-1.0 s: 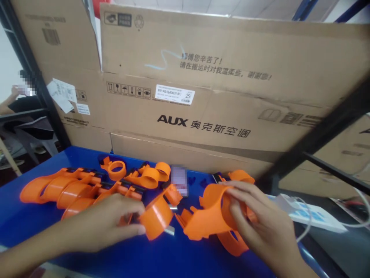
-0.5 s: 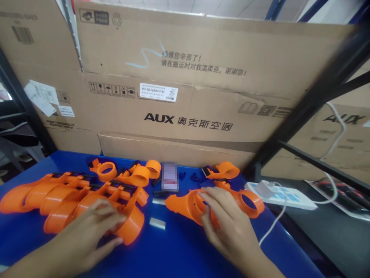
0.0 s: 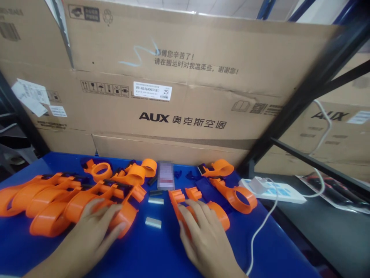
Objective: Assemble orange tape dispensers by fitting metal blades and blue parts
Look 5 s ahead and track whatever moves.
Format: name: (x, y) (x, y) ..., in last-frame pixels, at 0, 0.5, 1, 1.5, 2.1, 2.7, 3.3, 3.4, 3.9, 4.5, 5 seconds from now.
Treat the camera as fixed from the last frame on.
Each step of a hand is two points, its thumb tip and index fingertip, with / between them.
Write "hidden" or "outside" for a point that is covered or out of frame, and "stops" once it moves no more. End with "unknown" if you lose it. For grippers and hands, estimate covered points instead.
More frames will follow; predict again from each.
orange tape dispenser body: (125, 215) (114, 222) (109, 223) (115, 220) (120, 226) (115, 231) (113, 225) stops
orange tape dispenser body: (179, 208) (181, 215) (183, 214) (182, 213) (180, 213) (186, 210) (172, 207) (169, 211) (159, 223) (156, 221) (159, 223)
metal blade: (156, 201) (156, 201) (156, 201) (156, 201) (156, 201) (156, 201) hidden hidden hidden (164, 201) (178, 184)
left hand: (118, 226)/(121, 207) (98, 234)/(114, 212) (96, 241)/(114, 213) (118, 224)/(119, 212) (125, 223)/(120, 217) (121, 237)/(127, 216) (164, 189)/(167, 185) (163, 191)/(165, 188) (157, 192)/(167, 208) (153, 189)/(162, 207) (157, 192)/(165, 209)
right hand: (185, 220)/(179, 207) (182, 224)/(178, 209) (184, 223)/(181, 210) (183, 221)/(180, 209) (180, 221)/(178, 208) (185, 216)/(184, 211) (191, 196)/(177, 183) (195, 186)/(181, 179) (180, 183)/(174, 184) (170, 202)/(169, 205) (185, 182)/(183, 186)

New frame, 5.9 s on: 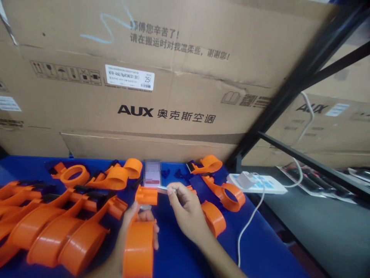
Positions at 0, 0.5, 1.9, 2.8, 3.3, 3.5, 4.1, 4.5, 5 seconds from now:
orange tape dispenser body: (139, 239) (145, 241) (132, 237) (135, 231) (151, 246) (152, 249) (141, 249) stops
metal blade: (162, 191) (160, 190) (140, 181) (138, 182) hidden hidden hidden hidden hidden
black roller: hidden hidden hidden (160, 194) (162, 194) (161, 197) (151, 198) stops
left hand: (141, 199)/(150, 221) (142, 201)/(152, 224) (131, 197)/(142, 216) (134, 193)/(142, 209) (150, 206)/(152, 219) (155, 210)/(158, 222) (145, 199)/(157, 228) (146, 200)/(154, 225) (145, 199)/(155, 223)
right hand: (170, 187)/(167, 193) (167, 188)/(163, 190) (166, 193)/(158, 183) (163, 195)/(161, 192) (166, 200)/(162, 188) (166, 202)/(161, 190) (174, 197)/(167, 182) (161, 185)/(164, 170) (170, 194)/(168, 173)

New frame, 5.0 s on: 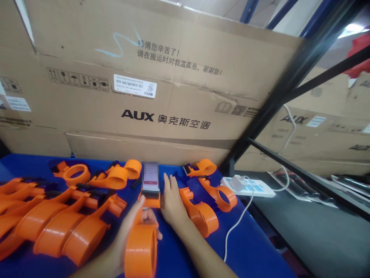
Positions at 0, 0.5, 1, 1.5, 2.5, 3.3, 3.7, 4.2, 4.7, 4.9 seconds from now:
orange tape dispenser body: (141, 242) (141, 242) (140, 241) (141, 240) (140, 235) (148, 243) (149, 243) (150, 243) (148, 249) (143, 253)
black roller: (151, 195) (150, 193) (150, 193) (149, 193) (142, 190) (146, 198) (145, 197) (143, 197) (150, 202) (151, 205)
small blue plastic part: hidden hidden hidden hidden (172, 196) (157, 199) (156, 197) (153, 196) (160, 206) (161, 211)
left hand: (144, 197)/(153, 219) (144, 197)/(152, 218) (144, 195)/(151, 217) (144, 195)/(152, 217) (145, 194)/(148, 202) (154, 201)/(152, 197) (153, 199)/(152, 195) (150, 199)/(151, 194) (156, 207)/(154, 190) (156, 211)/(155, 192)
right hand: (168, 194)/(166, 174) (169, 195)/(164, 182) (168, 193)/(165, 193) (163, 192)/(163, 190) (172, 195)/(169, 191) (162, 205)/(161, 196) (161, 203)/(159, 199) (159, 205)/(152, 200) (164, 195)/(161, 183) (162, 199)/(153, 190)

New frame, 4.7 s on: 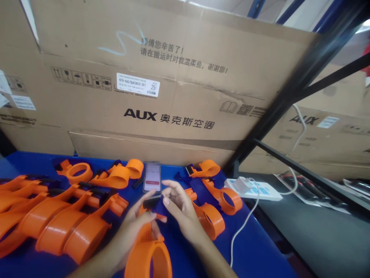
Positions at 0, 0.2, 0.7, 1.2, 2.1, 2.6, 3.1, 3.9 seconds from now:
orange tape dispenser body: (149, 251) (143, 255) (149, 251) (117, 246) (120, 246) (126, 248) (125, 246) (125, 244)
small blue plastic part: (161, 207) (162, 213) (154, 208) (119, 197) (126, 196) (133, 196) stops
left hand: (157, 208)/(156, 191) (157, 213)/(157, 192) (162, 209)/(162, 197) (119, 189)/(144, 194) (128, 191)/(148, 196) (135, 192)/(154, 199) stops
right hand: (165, 197)/(163, 184) (164, 201)/(155, 190) (159, 203)/(162, 196) (154, 211)/(152, 207) (164, 192)/(166, 179) (162, 189)/(167, 174) (213, 175)/(210, 170) (198, 184)/(202, 177)

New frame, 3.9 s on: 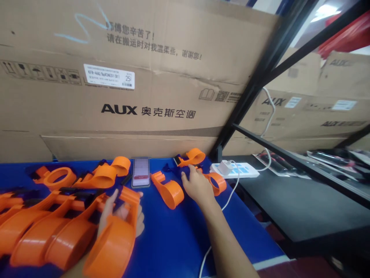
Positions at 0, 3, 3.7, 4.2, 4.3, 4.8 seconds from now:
orange tape dispenser body: (113, 239) (148, 212) (123, 198) (122, 200) (122, 200) (153, 206)
flat blue plastic guard: hidden (143, 189) (143, 202) (141, 201) (141, 201) (149, 191)
left hand: (121, 190)/(140, 194) (131, 192)/(132, 185) (133, 196)/(128, 182) unknown
right hand: (184, 172)/(188, 165) (147, 193)/(145, 184) (143, 219)/(138, 189) (144, 220)/(139, 189) (143, 220)/(139, 189) (155, 197)/(150, 181)

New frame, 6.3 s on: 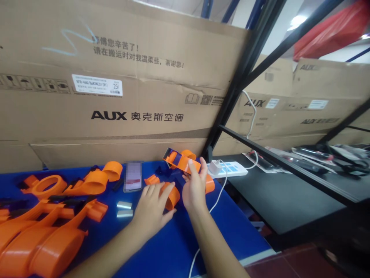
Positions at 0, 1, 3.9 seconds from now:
orange tape dispenser body: (188, 165) (139, 174) (139, 174)
orange tape dispenser body: (168, 194) (144, 236) hidden
black roller: (169, 155) (148, 168) hidden
metal blade: (124, 205) (124, 205) (145, 179)
left hand: (172, 207)/(174, 181) (147, 273)/(155, 240) unknown
right hand: (192, 160)/(198, 157) (160, 175)/(166, 194) (150, 177)/(149, 180)

